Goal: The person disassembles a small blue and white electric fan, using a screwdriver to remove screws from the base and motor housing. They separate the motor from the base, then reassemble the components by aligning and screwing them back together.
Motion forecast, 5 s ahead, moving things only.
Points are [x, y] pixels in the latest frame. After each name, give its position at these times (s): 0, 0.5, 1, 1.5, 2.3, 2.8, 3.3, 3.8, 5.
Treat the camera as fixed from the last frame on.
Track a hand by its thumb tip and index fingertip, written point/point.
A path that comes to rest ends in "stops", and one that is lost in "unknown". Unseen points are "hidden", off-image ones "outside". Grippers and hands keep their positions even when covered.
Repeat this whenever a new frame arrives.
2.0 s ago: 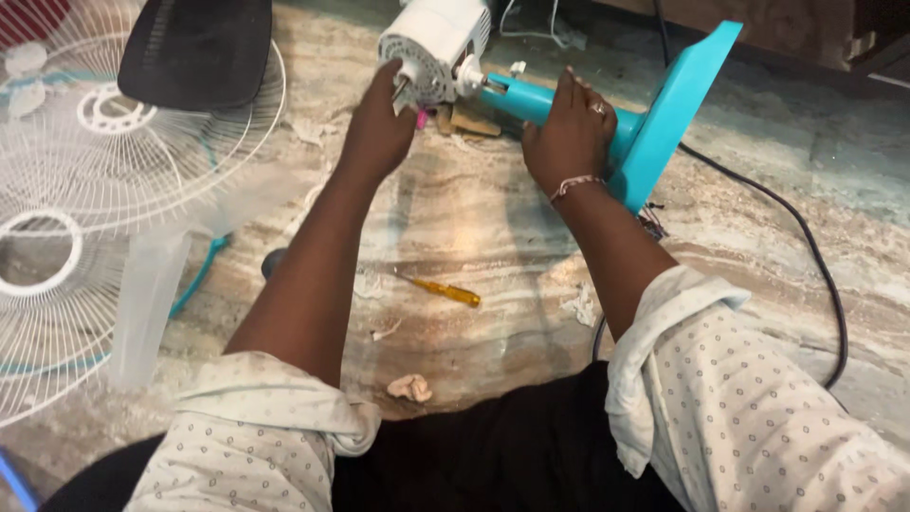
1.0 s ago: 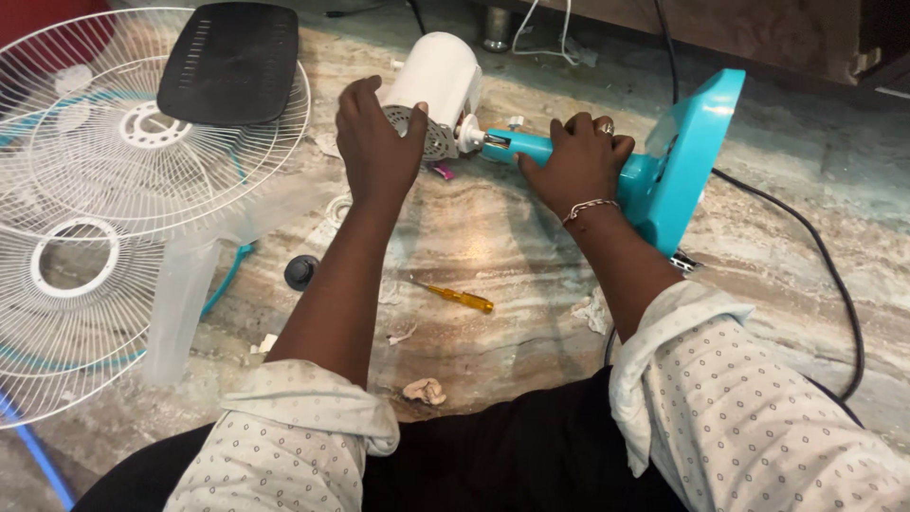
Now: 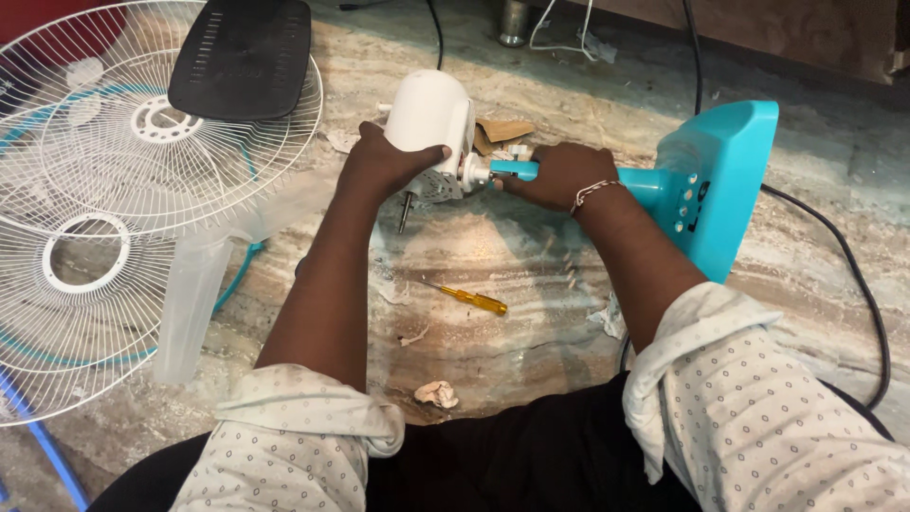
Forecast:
blue and white fan body: [576, 179] [569, 180] [550, 168] [550, 165] [544, 166] stops
left hand: [445, 154]/[375, 135] [436, 165]/[387, 142] [427, 186]/[384, 128] [431, 181]/[348, 118] [505, 160]/[484, 129] [498, 139]/[479, 150] [499, 154]/[479, 127] [472, 154]/[479, 137] [472, 146]/[480, 140]
right hand: [497, 188]/[538, 168] [491, 203]/[521, 171] [508, 193]/[506, 142] [503, 199]/[506, 144] [496, 186]/[498, 135] [494, 181]/[496, 111] [496, 181]/[490, 128] [499, 166]/[504, 110] [508, 152]/[516, 97]

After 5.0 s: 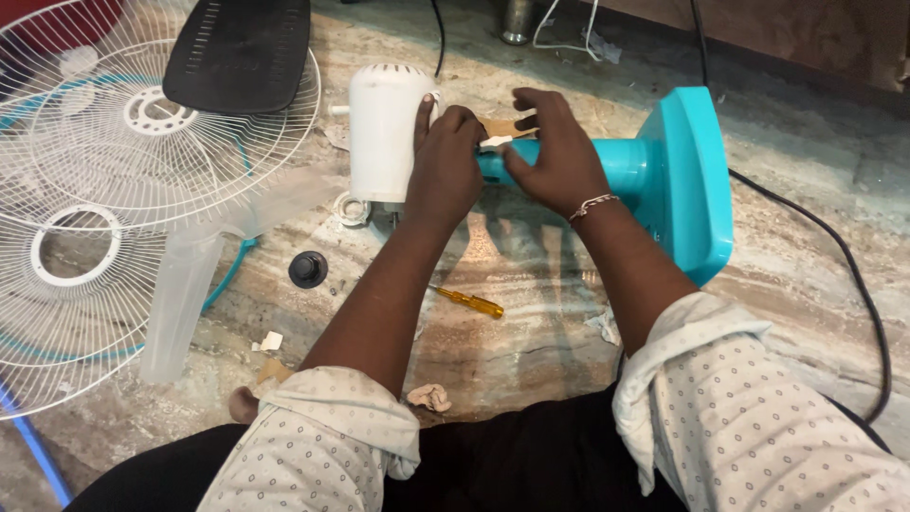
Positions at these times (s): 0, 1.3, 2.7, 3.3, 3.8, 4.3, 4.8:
left hand: [473, 146]/[482, 141] [475, 156]/[479, 154] [465, 139]/[474, 134] [460, 143]/[481, 110] [473, 154]/[478, 142] [463, 141]/[477, 126] [471, 148]/[478, 137]
right hand: [509, 153]/[518, 98] [488, 162]/[508, 130] [494, 154]/[509, 84] [516, 149]/[502, 95] [481, 159]/[512, 91] [504, 154]/[500, 103] [485, 158]/[501, 113]

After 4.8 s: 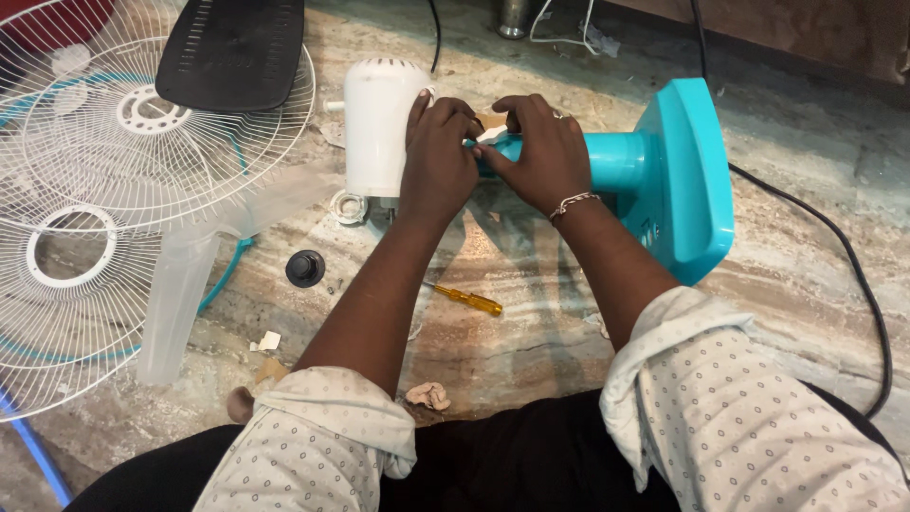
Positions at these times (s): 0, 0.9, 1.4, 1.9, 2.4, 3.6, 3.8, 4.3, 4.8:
blue and white fan body: [542, 158] [544, 158] [544, 157] [545, 159] [542, 166] [549, 170] [557, 164] [562, 156] [567, 157]
small white wing knob: [492, 134] [492, 133] [492, 128] [494, 114] [412, 141] [361, 258] stops
left hand: [468, 145]/[475, 135] [462, 145]/[476, 128] [474, 139]/[482, 136] [492, 125]/[480, 119] [432, 140]/[415, 145] [390, 228]/[347, 162] [400, 227]/[369, 136] [383, 137]/[378, 114] [390, 71]/[390, 95]
right hand: [482, 155]/[498, 110] [499, 136]/[490, 96] [484, 145]/[491, 120] [506, 118]/[507, 88] [482, 179]/[482, 137] [509, 180]/[487, 145] [505, 176]/[488, 141] [497, 173]/[487, 129] [507, 168]/[494, 127]

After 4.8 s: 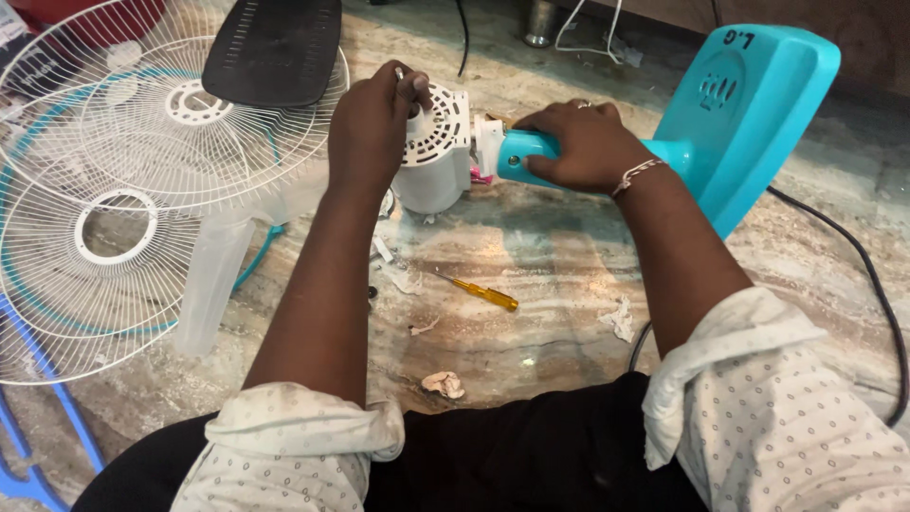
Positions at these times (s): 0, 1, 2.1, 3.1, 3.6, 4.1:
blue and white fan body: [594, 161] [596, 145] [579, 151] [573, 148] [580, 136] [584, 139]
yellow screwdriver: [479, 290] [479, 290] [486, 289] [533, 132] [558, 121] [568, 106]
left hand: [419, 71]/[418, 95] [426, 86]/[408, 80] [418, 95]/[408, 85] [420, 85]/[385, 59] [473, 131]/[449, 78] [510, 161]/[474, 97]
right hand: [531, 170]/[520, 129] [527, 166]/[528, 115] [472, 284]/[487, 263] [536, 132]/[536, 122] [566, 113]/[562, 114] [563, 99]/[578, 93]

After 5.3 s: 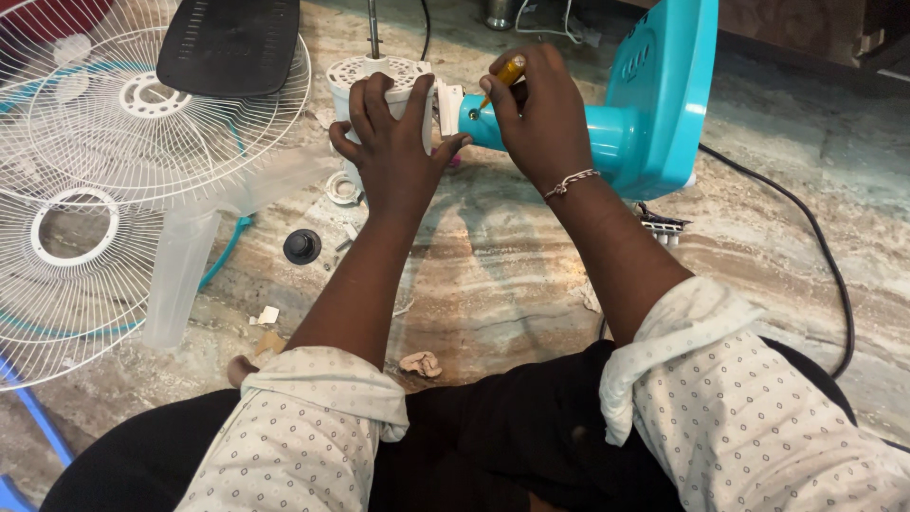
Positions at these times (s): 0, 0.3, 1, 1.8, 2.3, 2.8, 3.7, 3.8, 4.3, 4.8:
yellow screwdriver: [498, 85] [487, 80] [487, 84] [476, 84] [482, 86] [484, 88] [477, 84] [484, 82] stops
right hand: [484, 82]/[502, 66] [480, 88]/[479, 44] [481, 73]/[476, 25] [469, 86]/[458, 33] [468, 81]/[464, 38] [470, 84]/[471, 46] [469, 99]/[463, 59] [464, 96]/[469, 54] [473, 90]/[477, 47] [478, 84]/[477, 46]

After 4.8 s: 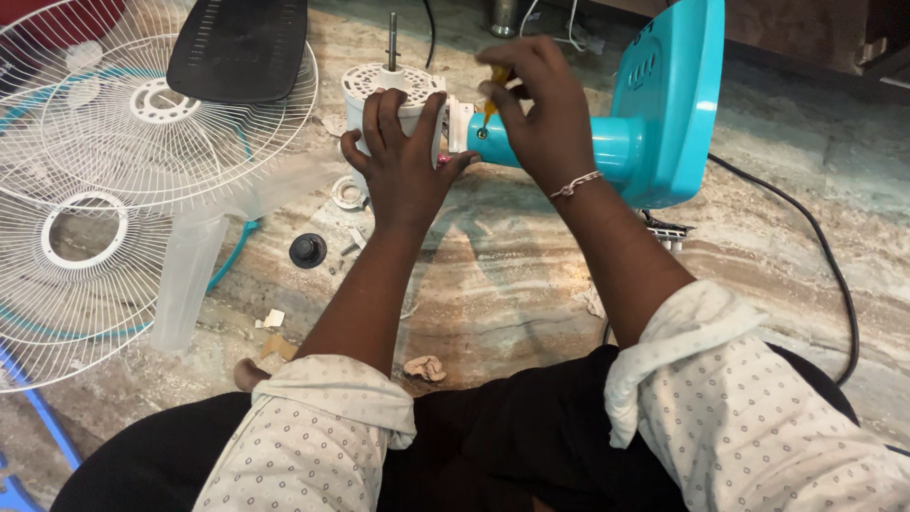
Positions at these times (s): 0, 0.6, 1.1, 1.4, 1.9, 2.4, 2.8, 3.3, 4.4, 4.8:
yellow screwdriver: [493, 94] [493, 92] [493, 99] [453, 176] [547, 210] [525, 212] [510, 213] [508, 95] [494, 86] [494, 88]
right hand: [485, 91]/[485, 54] [500, 89]/[486, 44] [504, 97]/[484, 65] [492, 120]/[479, 106] [493, 160]/[490, 161] [534, 211]/[535, 206] [495, 208]/[513, 214] [494, 101]/[508, 102] [482, 100]/[495, 46] [483, 103]/[496, 50]

